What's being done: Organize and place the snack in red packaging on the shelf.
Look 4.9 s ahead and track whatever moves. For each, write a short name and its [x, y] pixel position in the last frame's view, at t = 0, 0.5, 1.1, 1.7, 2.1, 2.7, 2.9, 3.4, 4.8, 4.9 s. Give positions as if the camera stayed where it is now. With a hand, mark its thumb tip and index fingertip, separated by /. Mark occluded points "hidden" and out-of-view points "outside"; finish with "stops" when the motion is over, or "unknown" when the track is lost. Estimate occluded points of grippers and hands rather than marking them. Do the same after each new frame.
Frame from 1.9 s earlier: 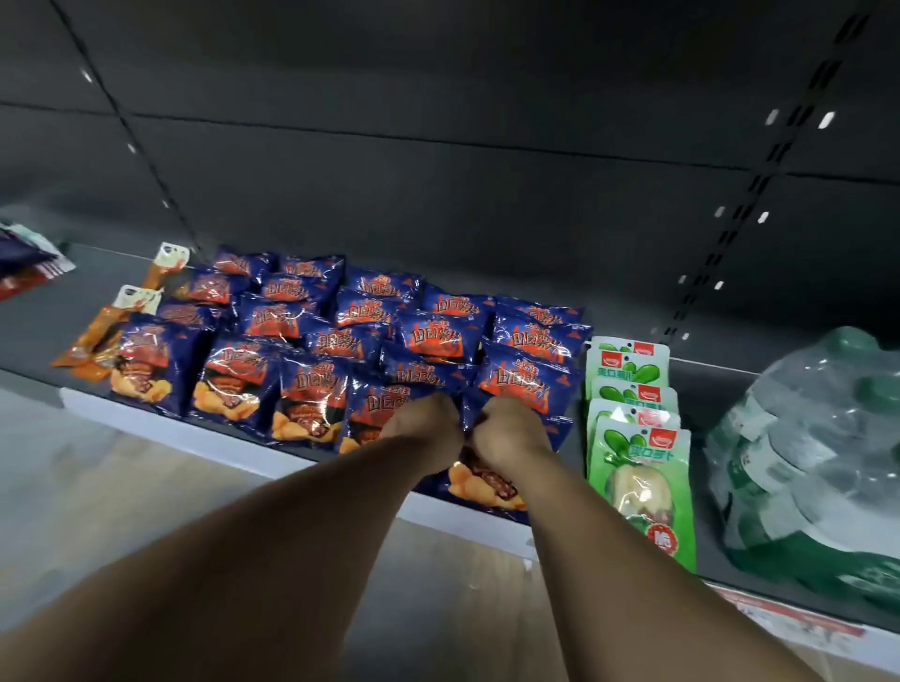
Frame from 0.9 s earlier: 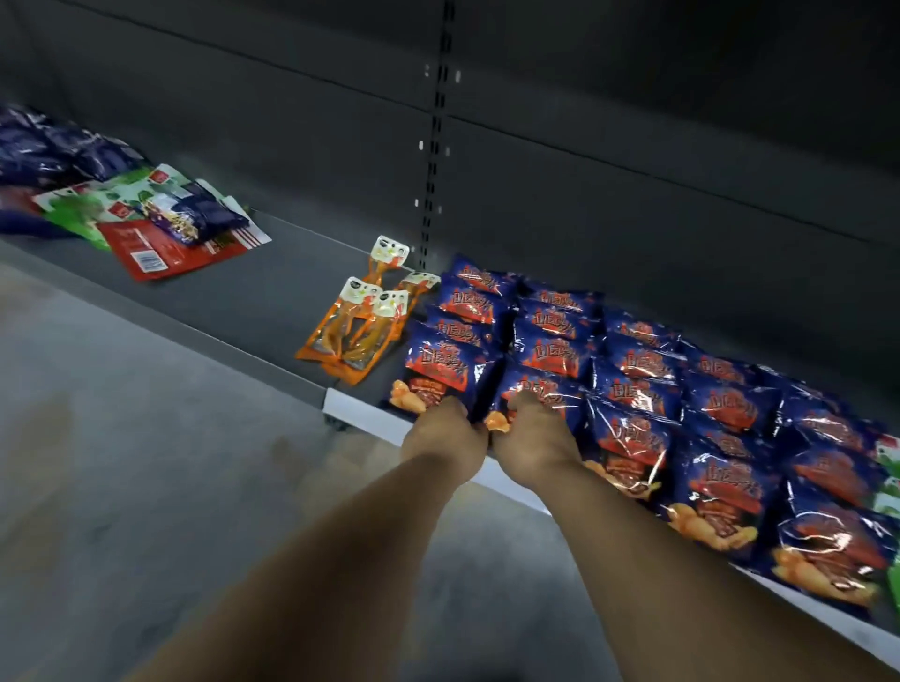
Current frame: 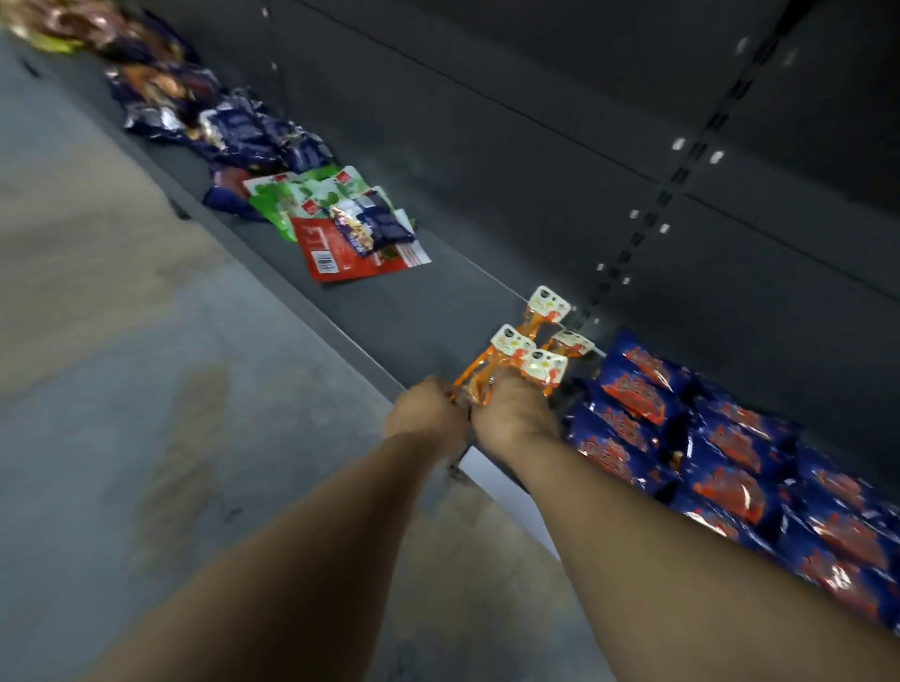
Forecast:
blue barbecue chip bag: [370, 222] [370, 222] [370, 222] [376, 239] [391, 248] [392, 248] [405, 251] [415, 304] [399, 310] [398, 311]
left hand: [456, 392]/[449, 404] [426, 330]/[409, 331] [365, 275]/[358, 275] [366, 241]/[349, 273] [383, 257]/[387, 271] [386, 247]/[386, 252] [393, 240]/[394, 244] [387, 251]/[377, 257] [393, 285]/[393, 294] [392, 285]/[390, 292]
right hand: [479, 397]/[502, 377] [437, 336]/[455, 320] [381, 295]/[403, 289] [392, 305]/[420, 304] [401, 310]/[434, 309] [392, 282]/[437, 245] [397, 276]/[436, 241] [409, 290]/[419, 296] [390, 293]/[406, 304] [389, 294]/[403, 302]

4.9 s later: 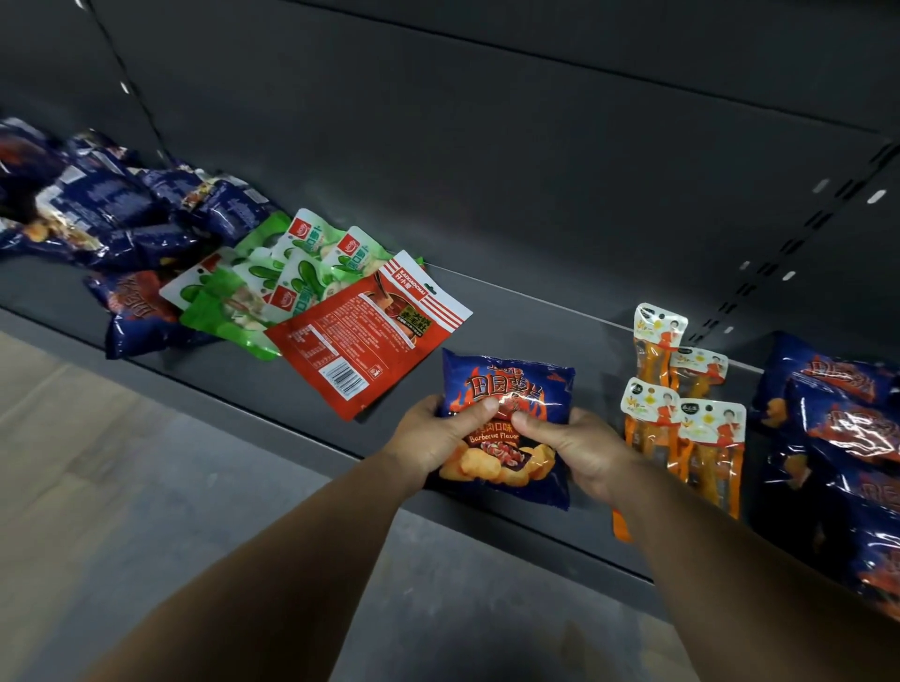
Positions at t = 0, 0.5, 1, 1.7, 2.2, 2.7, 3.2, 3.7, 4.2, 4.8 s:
blue barbecue chip bag: [503, 427] [492, 424] [527, 430] [625, 448] [625, 447] [595, 396] [582, 351] [560, 344] [544, 335] [564, 353]
left hand: [497, 402]/[483, 403] [487, 401]/[474, 394] [519, 407]/[504, 403] [607, 424]/[587, 421] [610, 422]/[582, 417] [557, 413]/[535, 392] [538, 347]/[525, 333] [508, 338]/[506, 337] [498, 333]/[498, 330] [543, 352]/[528, 349]
right hand: [508, 424]/[506, 410] [502, 414]/[499, 409] [532, 426]/[537, 417] [613, 441]/[617, 432] [615, 440]/[617, 430] [588, 391]/[599, 387] [586, 351]/[591, 356] [580, 358]/[587, 349] [569, 361]/[575, 346] [591, 372]/[598, 357]

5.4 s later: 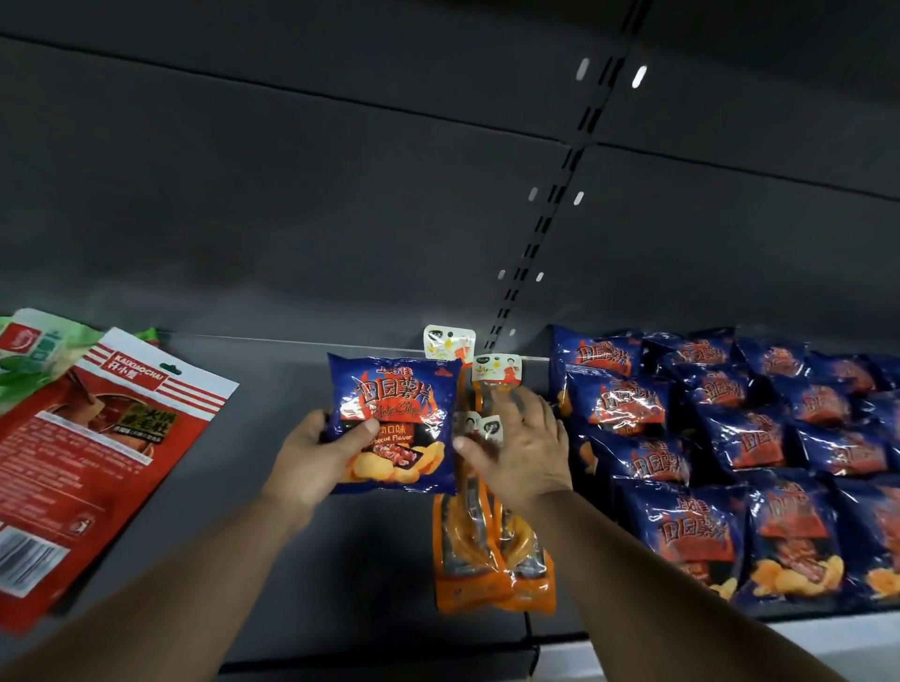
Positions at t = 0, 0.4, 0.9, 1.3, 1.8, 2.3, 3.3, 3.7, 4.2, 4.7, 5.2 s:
blue barbecue chip bag: [394, 422] [403, 428] [378, 418] [366, 420] [385, 438] [385, 433] [93, 425] [175, 376] [429, 383] [491, 366] [488, 362]
bunch of orange chicken-foot snack packs: [489, 475] [489, 475] [489, 475] [482, 476] [479, 477] [464, 493] [212, 494] [209, 462] stops
left hand: [377, 420]/[361, 420] [388, 423]/[375, 424] [363, 415]/[354, 419] [350, 415]/[339, 420] [365, 437]/[355, 438] [366, 429]/[356, 430] [46, 425]/[44, 423] [131, 376]/[129, 376] [406, 385]/[392, 382] [454, 382]/[424, 353] [472, 397]/[460, 373]
right hand: [453, 430]/[496, 381] [479, 421]/[517, 389] [485, 413]/[524, 382] [463, 435]/[493, 376] [437, 455]/[458, 392] [422, 467]/[454, 392] [162, 475]/[204, 383] [300, 375]/[305, 376] [438, 406]/[453, 402] [504, 387]/[522, 371] [499, 395]/[527, 372]

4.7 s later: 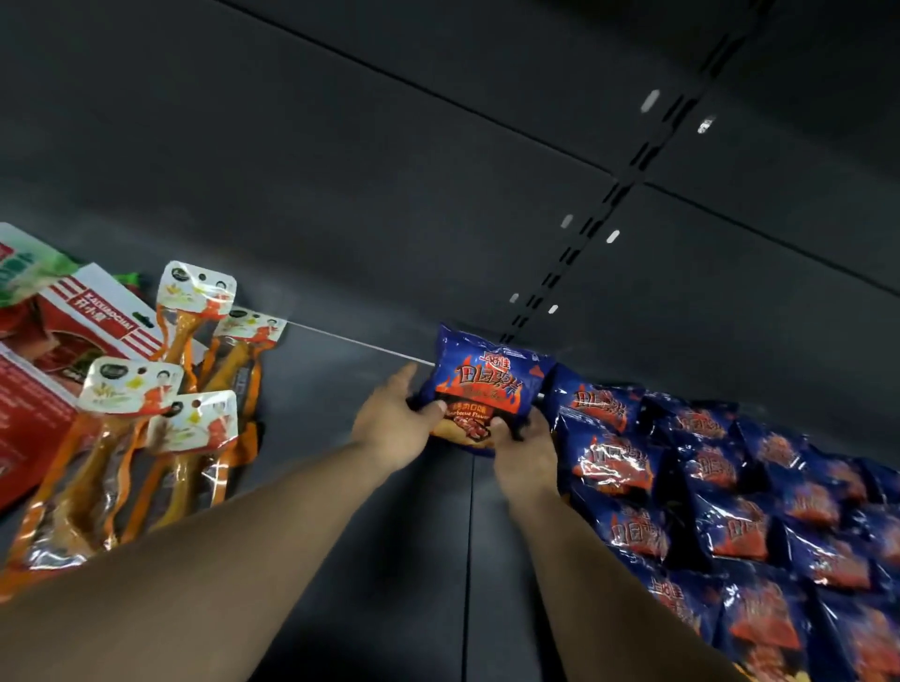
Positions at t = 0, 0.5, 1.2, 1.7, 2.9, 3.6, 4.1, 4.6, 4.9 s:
bunch of orange chicken-foot snack packs: [155, 422] [155, 422] [155, 422] [155, 422] [155, 422] [155, 422] [152, 452] [148, 449] [163, 447]
left hand: [440, 399]/[415, 361] [455, 419]/[449, 391] [434, 413]/[404, 378] [328, 385]/[305, 372] outside [120, 377]/[104, 338] [166, 396]/[151, 388] [85, 443]/[83, 442] [123, 415]/[103, 372]
right hand: [491, 416]/[513, 402] [485, 423]/[518, 404] [487, 420]/[506, 415] [365, 388]/[368, 399] [9, 381]/[38, 387] [109, 400]/[130, 402] [217, 433]/[274, 410] [176, 428]/[236, 387] [180, 440]/[235, 396]

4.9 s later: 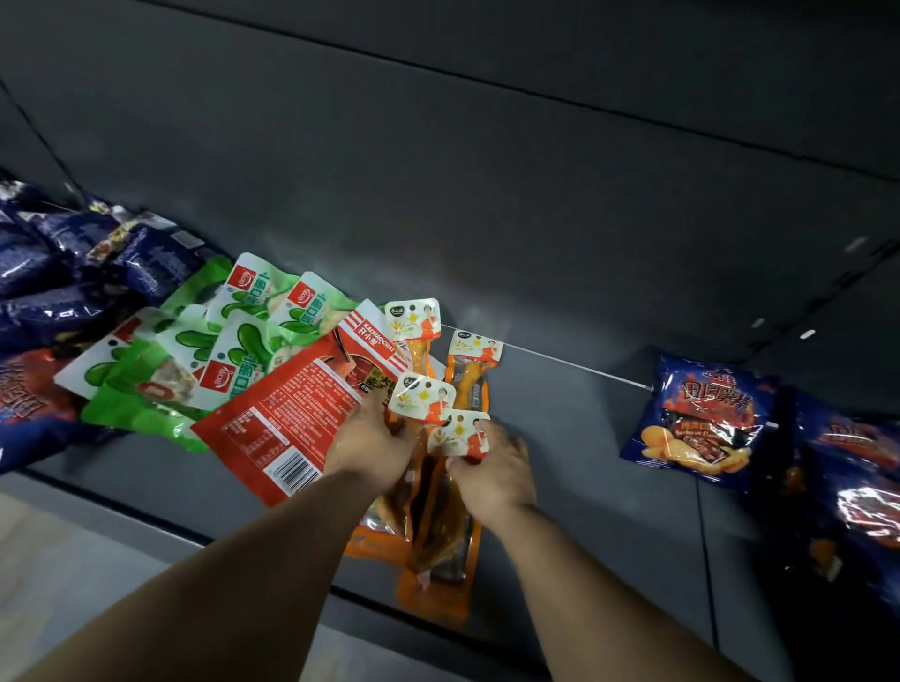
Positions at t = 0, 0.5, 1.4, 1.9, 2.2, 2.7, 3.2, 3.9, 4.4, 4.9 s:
blue barbecue chip bag: [31, 408] [31, 408] [31, 408] [31, 408] [31, 408] [40, 386] [33, 373] [199, 331] [353, 368] [576, 454]
bunch of orange chicken-foot snack packs: [436, 450] [424, 452] [424, 441] [425, 428] stops
left hand: [414, 423]/[390, 387] [403, 431]/[382, 385] [371, 436]/[335, 387] [132, 402]/[73, 388] [49, 397]/outside [54, 379]/[23, 429] [26, 378]/outside [129, 343]/[151, 261] [303, 356]/[303, 238] [567, 439]/[550, 420]
right hand: [450, 446]/[479, 410] [466, 458]/[473, 416] [419, 418]/[462, 391] [225, 420]/[258, 398] [132, 420]/[181, 388] [98, 423]/[145, 392] [83, 407]/[126, 376] [160, 377]/[248, 266] [347, 392]/[373, 359] [585, 461]/[598, 445]

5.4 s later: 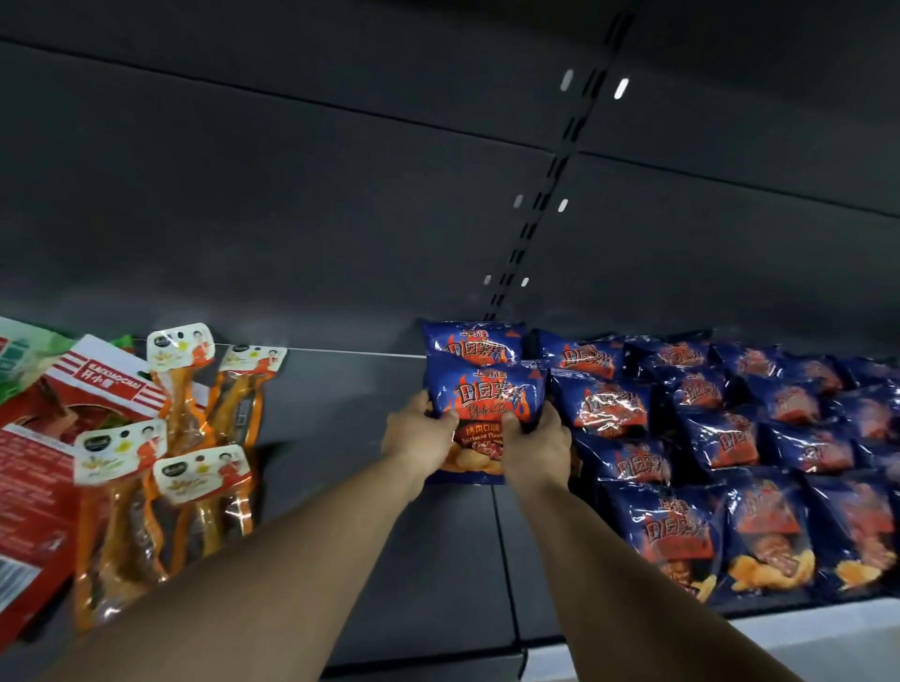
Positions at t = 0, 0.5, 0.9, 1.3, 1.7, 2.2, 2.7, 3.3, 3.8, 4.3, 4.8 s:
left hand: [451, 406]/[448, 393] [435, 405]/[421, 381] [438, 409]/[424, 382] [399, 403]/[379, 388] [220, 411]/[227, 411] outside outside outside outside outside outside
right hand: [513, 405]/[541, 396] [505, 436]/[537, 395] [500, 445]/[542, 401] [460, 404]/[460, 409] [242, 419]/[252, 448] outside outside outside outside outside outside

